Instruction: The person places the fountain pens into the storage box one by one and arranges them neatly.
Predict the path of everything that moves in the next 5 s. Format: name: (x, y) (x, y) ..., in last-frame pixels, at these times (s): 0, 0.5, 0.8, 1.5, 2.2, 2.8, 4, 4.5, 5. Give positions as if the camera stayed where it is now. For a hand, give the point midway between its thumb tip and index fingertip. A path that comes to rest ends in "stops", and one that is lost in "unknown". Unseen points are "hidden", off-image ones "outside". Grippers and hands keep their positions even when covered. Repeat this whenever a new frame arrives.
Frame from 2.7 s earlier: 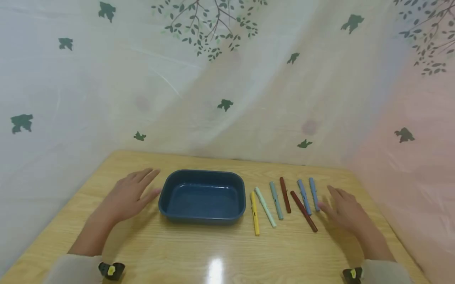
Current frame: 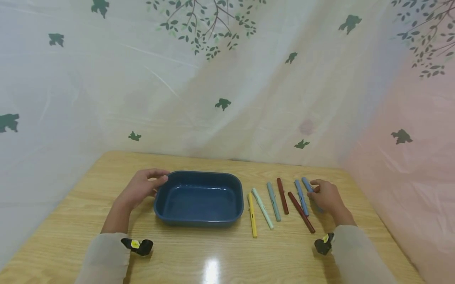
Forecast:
blue fountain pen: (312, 194) (311, 190) (312, 184) (297, 176) (276, 170) (252, 168) (214, 174) (199, 182) (186, 192)
right hand: (310, 188) (311, 185) (310, 180) (295, 169) (274, 163) (251, 161) (213, 167) (199, 175) (186, 185)

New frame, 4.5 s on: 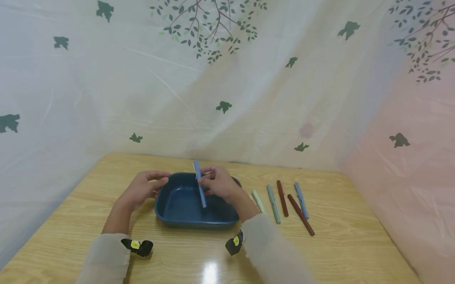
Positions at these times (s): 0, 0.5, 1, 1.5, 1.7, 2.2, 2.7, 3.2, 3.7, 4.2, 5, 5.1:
blue fountain pen: (200, 184) (187, 193) (184, 199) (178, 201) stops
right hand: (199, 177) (187, 187) (184, 193) (179, 197) (177, 199) (176, 200) (177, 199) (179, 199) (181, 196) (186, 187) (203, 170) (206, 168)

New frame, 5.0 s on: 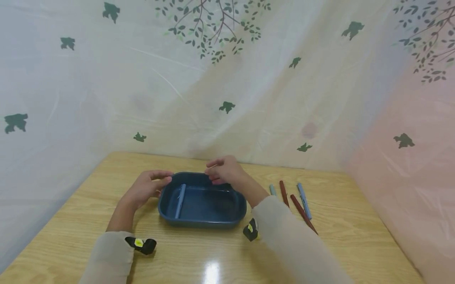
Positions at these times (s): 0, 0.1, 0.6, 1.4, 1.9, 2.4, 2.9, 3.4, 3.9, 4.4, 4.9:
right hand: (206, 169) (209, 168) (230, 164) (264, 171) (287, 180) (303, 187) (305, 194) (304, 196) (303, 197) (304, 195) (303, 189)

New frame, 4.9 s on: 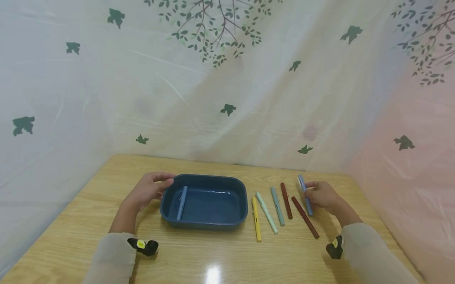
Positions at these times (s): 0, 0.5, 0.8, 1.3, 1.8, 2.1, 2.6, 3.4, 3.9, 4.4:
blue fountain pen: (306, 195) (302, 188) (299, 185) (290, 180) (276, 174) (267, 173) (252, 172) (230, 176) (218, 183) (206, 189)
right hand: (304, 191) (300, 182) (297, 176) (288, 171) (275, 166) (266, 165) (250, 165) (227, 169) (214, 176) (203, 184)

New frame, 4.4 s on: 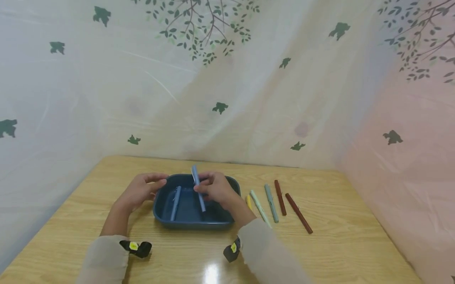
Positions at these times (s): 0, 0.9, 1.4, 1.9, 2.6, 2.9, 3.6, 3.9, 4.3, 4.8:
blue fountain pen: (199, 189) (189, 202) (184, 203) (182, 202) stops
right hand: (196, 184) (187, 200) (183, 200) (181, 200) (182, 200) (182, 201) (183, 201) (184, 199) (189, 195) (195, 188)

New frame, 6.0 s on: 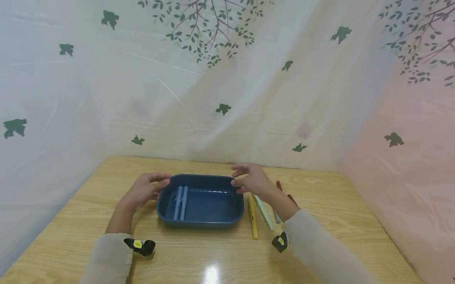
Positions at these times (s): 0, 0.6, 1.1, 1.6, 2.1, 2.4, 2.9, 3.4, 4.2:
right hand: (232, 175) (252, 181) (272, 187) (291, 194) (297, 204) (297, 207) (296, 208) (297, 207) (302, 203)

